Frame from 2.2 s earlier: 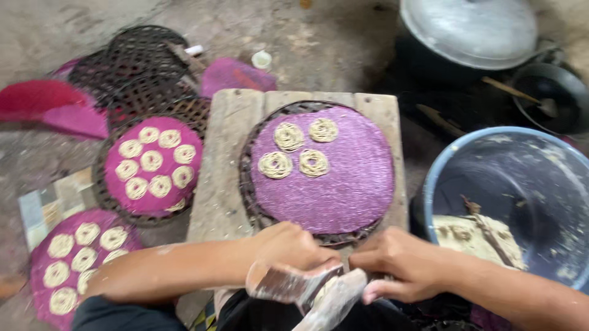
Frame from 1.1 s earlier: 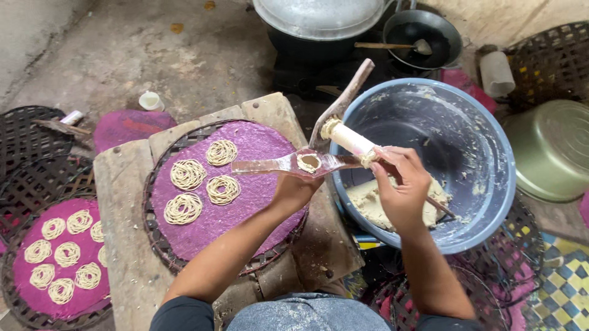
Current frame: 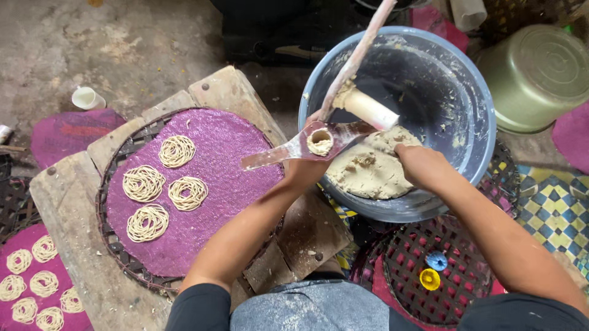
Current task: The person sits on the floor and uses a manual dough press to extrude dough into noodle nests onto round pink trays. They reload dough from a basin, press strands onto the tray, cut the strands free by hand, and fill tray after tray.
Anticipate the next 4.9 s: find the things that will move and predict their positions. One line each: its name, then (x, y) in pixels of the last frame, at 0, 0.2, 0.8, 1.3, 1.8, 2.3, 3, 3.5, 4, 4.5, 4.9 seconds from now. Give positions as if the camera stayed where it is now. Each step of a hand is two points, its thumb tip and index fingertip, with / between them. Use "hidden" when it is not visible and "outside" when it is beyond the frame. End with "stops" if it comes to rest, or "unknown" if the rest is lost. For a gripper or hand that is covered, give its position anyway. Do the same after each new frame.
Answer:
wooden dough press base with barrel: (319, 143) (329, 149) (298, 133) (205, 193) (160, 206) (166, 214) (136, 233) (97, 238) (103, 226) (145, 239) (125, 240)
wooden press handle with white plunger: (344, 90) (352, 97) (319, 82) (231, 147) (180, 151) (195, 156) (152, 166) (66, 166) (56, 165) (157, 183) (138, 177)
wooden dough spatula stick: (394, 150) (389, 157) (371, 183) (223, 205) (165, 182) (172, 228) (116, 260) (105, 271) (127, 254) (159, 228) (151, 229)
scoop of pale dough: hidden hidden (352, 171) (210, 191) (150, 209) (164, 215) (132, 235) (115, 227) (131, 224) (140, 241) (127, 235)
left hand: (341, 144)/(327, 116) (350, 147)/(335, 114) (318, 136)/(301, 108) (229, 201)/(212, 174) (187, 207)/(178, 188) (197, 212)/(185, 187) (166, 215)/(132, 190) (121, 219)/(59, 210) (125, 213)/(70, 203) (166, 230)/(143, 200) (156, 233)/(116, 202)
right hand: (408, 161)/(404, 156) (390, 175)/(391, 179) (407, 195)/(400, 183) (241, 188)/(229, 178) (212, 180)/(196, 174) (205, 202)/(193, 191) (161, 222)/(153, 211) (185, 236)/(158, 220) (188, 230)/(173, 220) (173, 226)/(162, 218) (158, 230)/(156, 217)

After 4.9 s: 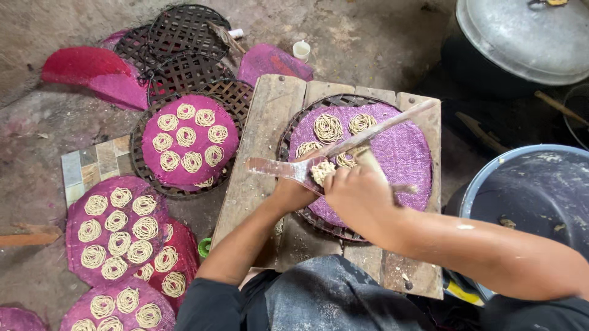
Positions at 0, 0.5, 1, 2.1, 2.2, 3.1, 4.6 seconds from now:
wooden dough press base with barrel: (311, 173) (308, 168) (295, 156) (236, 193) (238, 197) (331, 236) (348, 178)
wooden press handle with white plunger: (359, 143) (351, 133) (326, 101) (251, 142) (255, 145) (404, 248) (374, 162)
wooden dough spatula stick: (401, 188) (415, 196) (331, 176) (465, 242) (533, 258) (500, 253) (500, 253)
scoop of pale dough: (323, 172) (319, 166) (307, 154) (236, 193) (238, 197) hidden hidden
left hand: (331, 185)/(330, 146) (325, 172)/(325, 143) (312, 158)/(295, 120) (260, 200)/(256, 192) (264, 206)/(262, 200) (351, 257)/(349, 231) (299, 122)/(307, 120)
right hand: (345, 186)/(349, 176) (360, 185)/(357, 172) (345, 194)/(335, 176) (481, 274)/(477, 247) (536, 292)/(544, 271) (381, 269)/(390, 253) (399, 180)/(399, 197)

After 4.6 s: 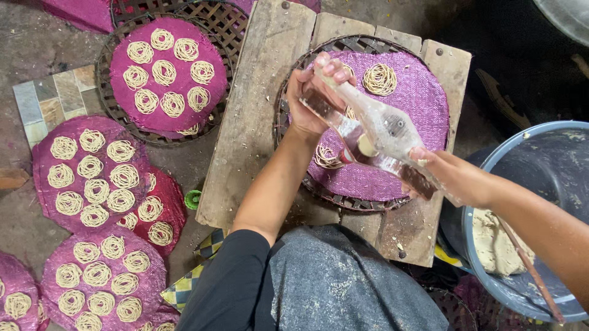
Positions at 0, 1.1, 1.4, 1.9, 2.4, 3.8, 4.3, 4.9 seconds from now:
wooden dough press base with barrel: (357, 143) (359, 120) (377, 154) (380, 171) (383, 169) (408, 136) (410, 123) (413, 124)
wooden press handle with white plunger: (390, 127) (390, 114) (419, 149) (411, 166) (411, 163) (435, 128) (434, 114) (441, 116)
left hand: (307, 69)/(317, 67) (327, 124)/(326, 102) (329, 106)/(358, 90) (336, 79)/(355, 97) (335, 81)/(352, 96) (366, 48)/(384, 66) (365, 38)/(385, 59) (387, 60)/(408, 78)
right hand: (414, 150)/(406, 165) (409, 143)/(400, 148) (443, 177)/(406, 196) (434, 188)/(420, 219) (431, 182)/(423, 217) (454, 147)/(440, 171) (453, 137)/(443, 149) (459, 136)/(443, 153)

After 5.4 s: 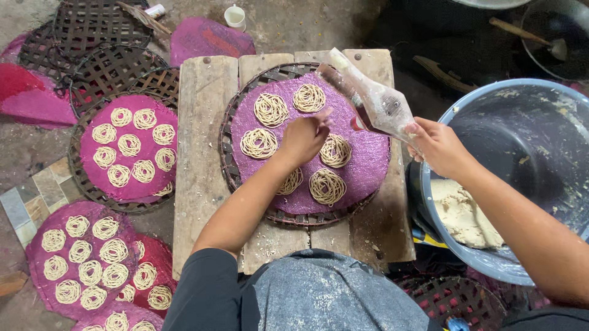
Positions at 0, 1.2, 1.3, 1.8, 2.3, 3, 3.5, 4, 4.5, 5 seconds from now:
wooden dough press base with barrel: (365, 112) (382, 160) (387, 155) (395, 144) (424, 162) (414, 176) (412, 164) (297, 200) (290, 258) (306, 212)
wooden press handle with white plunger: (387, 107) (397, 147) (403, 139) (411, 135) (447, 157) (433, 186) (435, 167) (351, 217) (338, 290) (365, 201)
round woven tray with purple-pink liner: (306, 143) (306, 143) (306, 143) (306, 143) (306, 143) (306, 120) (306, 133) (303, 141) stops
left hand: (332, 114)/(329, 101) (319, 99)/(335, 114) (324, 91)/(341, 107) (364, 119)/(376, 132) (288, 159)/(284, 140) (228, 149)/(212, 132) (253, 62)/(267, 51) (345, 209)/(354, 204) (304, 236)/(295, 236) (302, 240)/(321, 239)
right hand: (407, 124)/(398, 139) (420, 158)/(424, 164) (425, 150)/(431, 155) (434, 153)/(436, 165) (453, 203)/(422, 195) (424, 201)/(414, 167) (423, 194)/(399, 181) (371, 232)/(380, 184) (364, 295)/(375, 272) (393, 174)/(397, 174)

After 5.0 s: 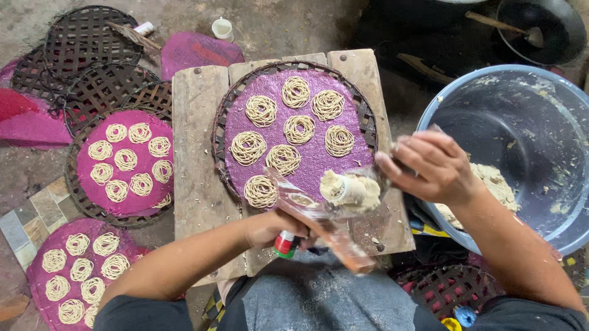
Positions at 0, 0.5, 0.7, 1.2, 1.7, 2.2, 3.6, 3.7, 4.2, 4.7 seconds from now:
wooden dough press base with barrel: (304, 207) (278, 200) (276, 193) (275, 192) (273, 182) (353, 161) (420, 149) (427, 156) (445, 156) (447, 156)
wooden press handle with white plunger: (359, 190) (318, 164) (303, 154) (287, 150) (307, 140) (412, 148) (474, 121) (482, 130) (483, 114) (483, 111)
wooden dough spatula stick: (496, 205) (496, 205) (496, 205) (496, 205) (496, 205) (528, 205) (587, 200) (577, 203) outside (579, 180)
left hand: (302, 234)/(321, 233) (290, 227)/(293, 215) (292, 212)/(293, 199) (293, 201)/(277, 177) (291, 202)/(293, 196) (355, 189)/(365, 185) (424, 174)/(440, 122) (428, 176)/(451, 122) (439, 177)/(451, 108) (438, 176)/(449, 110)
right hand: (383, 162)/(387, 161) (359, 166)/(358, 161) (369, 175)/(364, 169) (328, 182)/(337, 167) (458, 189)/(454, 173) (507, 218)/(509, 209) (537, 212)/(521, 191) (528, 207)/(508, 189) (495, 190)/(505, 170) (509, 193)/(502, 166)

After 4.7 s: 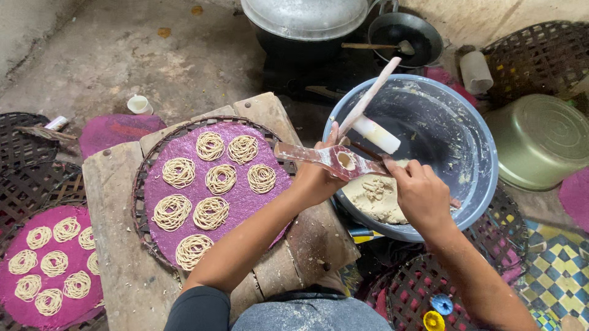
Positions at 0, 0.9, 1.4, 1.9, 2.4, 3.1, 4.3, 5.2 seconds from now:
wooden dough press base with barrel: (344, 162) (322, 167) (341, 166) (327, 157) (286, 153) (234, 204) (150, 204) (181, 222)
wooden press handle with white plunger: (355, 118) (342, 133) (358, 135) (346, 126) (307, 116) (266, 161) (142, 157) (204, 172)
wooden dough spatula stick: (379, 158) (397, 168) (393, 174) (388, 181) (367, 188) (268, 181) (149, 238) (163, 227)
scoop of pale dough: hidden hidden hidden (369, 175) (350, 180) (246, 202) (181, 211) (182, 222)
left hand: (346, 180)/(330, 124) (332, 185)/(330, 165) (353, 183)/(350, 170) (339, 177)/(335, 161) (301, 170)/(296, 150) (258, 213)/(246, 183) (169, 205)/(125, 182) (202, 221)/(185, 197)
right hand: (403, 177)/(389, 157) (415, 180)/(412, 181) (383, 202)/(388, 209) (400, 190)/(394, 189) (381, 190)/(371, 187) (276, 200)/(274, 189) (231, 218)/(222, 206) (211, 218)/(204, 210)

